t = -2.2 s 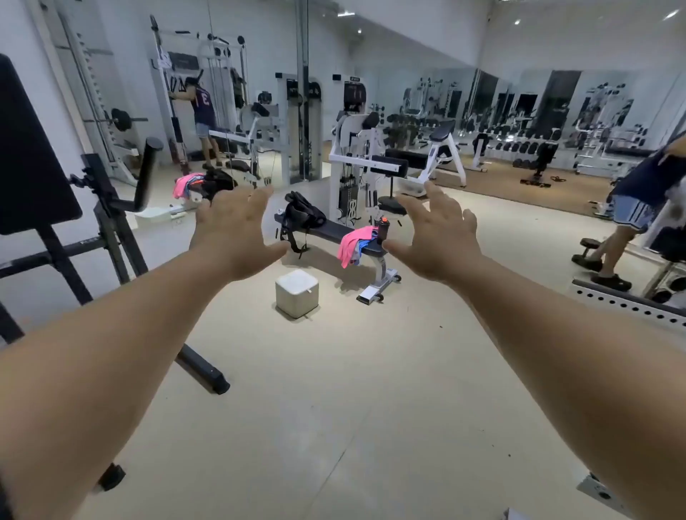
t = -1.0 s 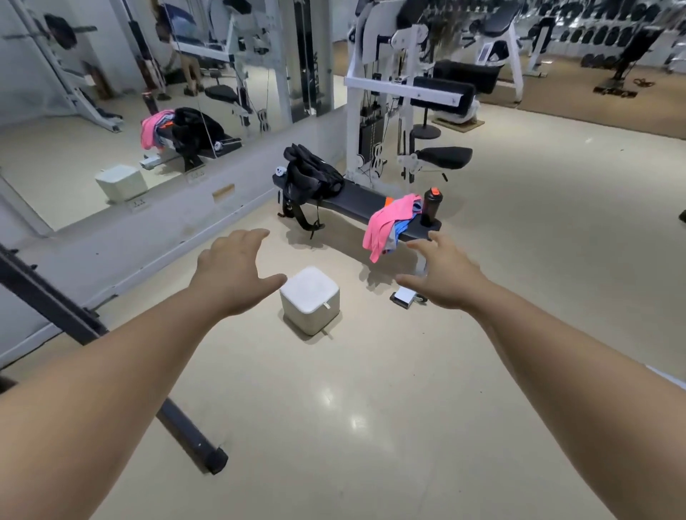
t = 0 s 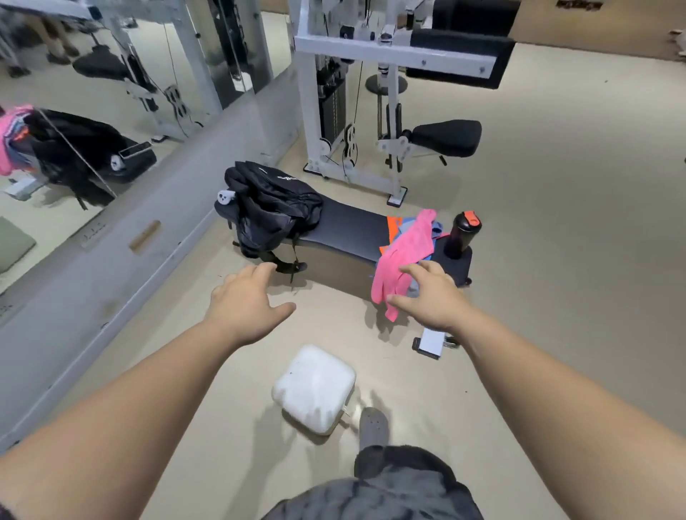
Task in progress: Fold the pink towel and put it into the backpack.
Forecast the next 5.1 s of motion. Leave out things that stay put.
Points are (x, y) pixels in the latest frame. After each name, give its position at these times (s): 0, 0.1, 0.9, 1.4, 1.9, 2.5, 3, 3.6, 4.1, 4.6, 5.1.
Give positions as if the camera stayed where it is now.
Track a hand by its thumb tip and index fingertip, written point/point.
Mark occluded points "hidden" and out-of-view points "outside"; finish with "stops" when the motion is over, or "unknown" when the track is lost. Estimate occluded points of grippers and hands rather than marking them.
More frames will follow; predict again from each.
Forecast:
pink towel: (401, 259) (401, 259) (401, 259) (401, 259) (401, 259) (404, 256) (399, 264) (362, 251) (370, 240) (385, 269) (392, 268)
left hand: (294, 303)/(274, 264) (300, 273)/(283, 239) (303, 176)/(306, 162) (374, 203)/(371, 197) (399, 253)/(407, 241) (402, 250)/(403, 244) (405, 246)/(398, 250) (360, 236)/(361, 230) (340, 226)/(347, 223) (353, 226)/(354, 225) (383, 256)/(380, 255)
right hand: (387, 298)/(400, 268) (383, 268)/(395, 243) (347, 199)/(363, 200) (401, 216)/(410, 219) (419, 250)/(423, 251) (420, 247)/(417, 238) (414, 241)/(416, 234) (413, 244)/(411, 241) (404, 230)/(399, 229) (412, 236)/(406, 238) (399, 242)/(394, 244)

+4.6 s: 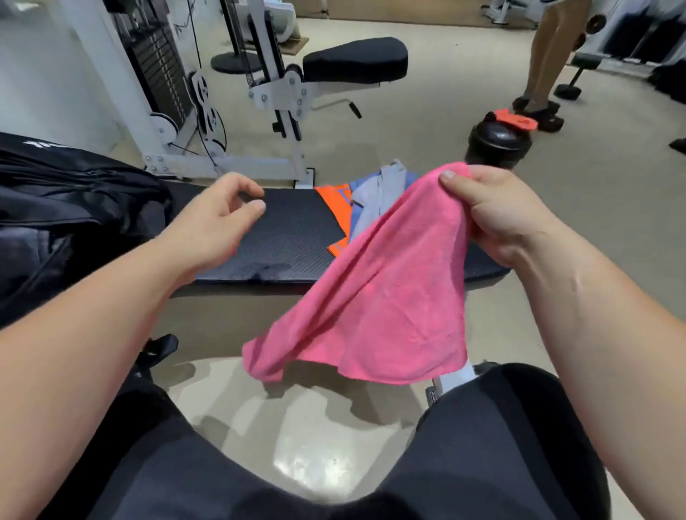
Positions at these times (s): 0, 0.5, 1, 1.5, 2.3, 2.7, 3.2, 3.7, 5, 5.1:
pink towel: (391, 289) (400, 281) (357, 293) (341, 249) (318, 253) (314, 243) (313, 242) (325, 229) (303, 245) (303, 246)
left hand: (261, 203)/(264, 196) (362, 260)/(354, 260) (263, 268)/(274, 274) (255, 165)/(259, 175) (288, 179)/(284, 175) (270, 235)/(252, 226) (216, 251)/(205, 256) (234, 260)/(217, 263) (220, 234)/(205, 219) (210, 238)/(203, 222)
right hand: (439, 176)/(424, 186) (407, 204)/(394, 215) (420, 204)/(412, 217) (430, 170)/(435, 189) (332, 204)/(346, 177) (340, 228)/(354, 197) (333, 226)/(345, 196) (243, 247)/(249, 250) (256, 218)/(270, 222) (266, 207)/(270, 213)

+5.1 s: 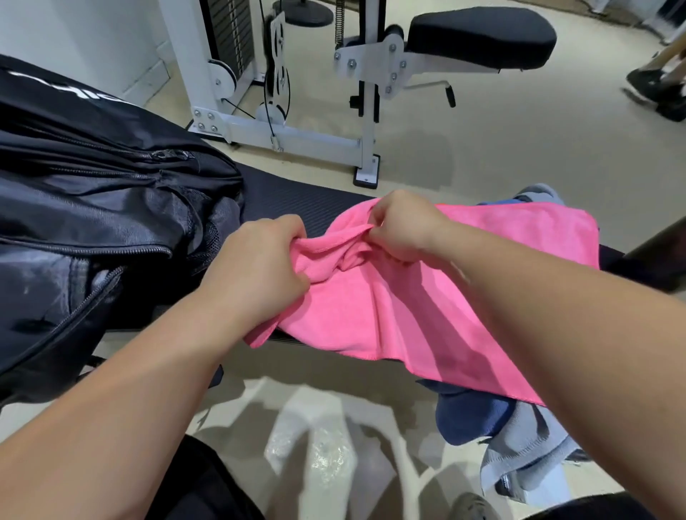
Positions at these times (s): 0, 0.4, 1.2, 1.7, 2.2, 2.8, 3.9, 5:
pink towel: (423, 300) (418, 282) (464, 290) (515, 263) (503, 311) (499, 262) (382, 245) (371, 254)
left hand: (305, 273)/(300, 249) (289, 259)/(287, 231) (354, 306)/(350, 300) (560, 351)/(580, 342) (429, 308)/(412, 315) (388, 335)/(377, 340) (311, 268)/(291, 268) (429, 342)/(421, 340)
right hand: (378, 234)/(381, 242) (386, 142)/(354, 125) (428, 165)/(412, 143) (540, 176)/(543, 165) (472, 233)/(474, 205) (380, 245)/(396, 236) (284, 221)/(292, 198) (432, 222)/(446, 228)

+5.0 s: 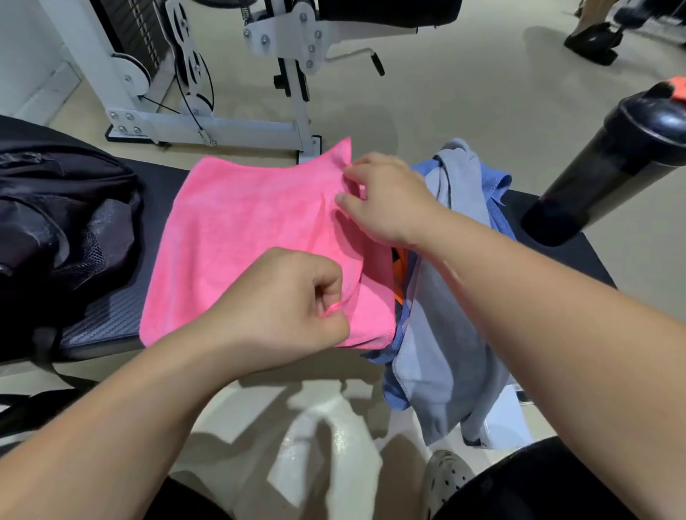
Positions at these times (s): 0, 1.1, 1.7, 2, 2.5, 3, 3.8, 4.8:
pink towel: (268, 236) (280, 287) (297, 301) (294, 301) (285, 301) (291, 277) (292, 219) (271, 233)
left hand: (331, 316)/(320, 317) (252, 267)/(217, 271) (211, 238)/(227, 225) (208, 242)/(222, 211) (198, 242)/(205, 227) (178, 185)/(194, 170) (167, 153)/(187, 153) (219, 250)/(210, 229)
right hand: (338, 193)/(355, 198) (286, 331)/(300, 272) (359, 237)/(350, 236) (353, 247)/(360, 248) (379, 248)/(371, 255) (392, 200)/(395, 198) (390, 164)/(395, 162) (288, 220)/(296, 187)

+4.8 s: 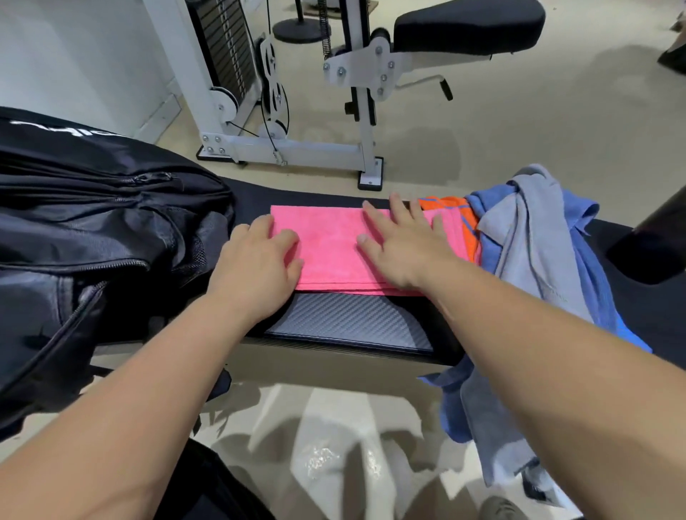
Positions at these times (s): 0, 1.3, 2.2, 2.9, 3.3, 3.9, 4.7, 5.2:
pink towel: (343, 249) (347, 278) (403, 306) (373, 258) (348, 285) (355, 293) (362, 264) (350, 269)
left hand: (296, 262)/(289, 242) (288, 271)/(297, 233) (417, 268)/(420, 219) (426, 316)/(427, 260) (323, 275)/(313, 247) (342, 297)/(323, 231) (353, 269)/(339, 245) (365, 346)/(345, 270)
right hand: (360, 238)/(368, 207) (351, 279)/(367, 237) (435, 255)/(429, 232) (424, 271)/(419, 243) (375, 329)/(372, 297) (369, 303)/(360, 222) (364, 286)/(370, 226) (367, 277)/(369, 227)

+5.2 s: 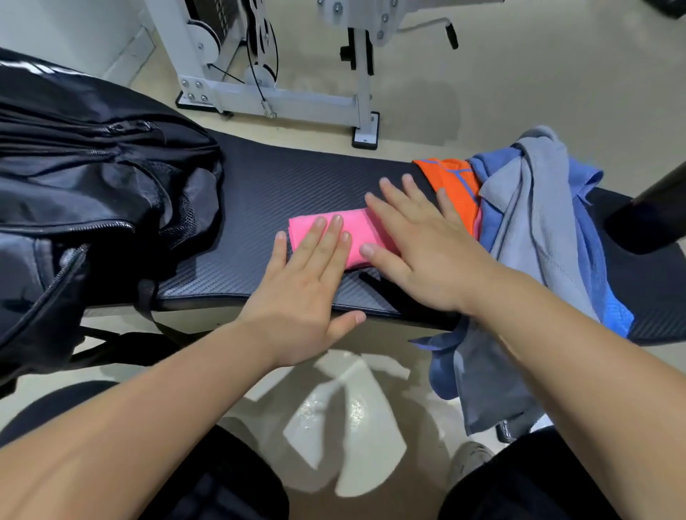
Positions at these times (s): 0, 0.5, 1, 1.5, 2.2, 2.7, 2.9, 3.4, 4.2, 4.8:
pink towel: (348, 234) (368, 229) (358, 248) (267, 281) outside outside outside (97, 187) (75, 201) outside
black backpack: (96, 198) (96, 198) (96, 198) (96, 198) outside (80, 116) (96, 139) (79, 121) (63, 114) (47, 113)
left hand: (362, 311)/(343, 234) (366, 221)/(367, 198) (346, 263)/(362, 222) (266, 289)/(299, 247) outside outside/(14, 169) outside (63, 188)/(81, 182) (77, 251)/(102, 189) (102, 146)/(101, 104)
right hand: (366, 243)/(368, 190) (365, 228)/(380, 186) (371, 228)/(397, 185) (231, 172)/(226, 127) outside outside outside outside outside (114, 33)/outside

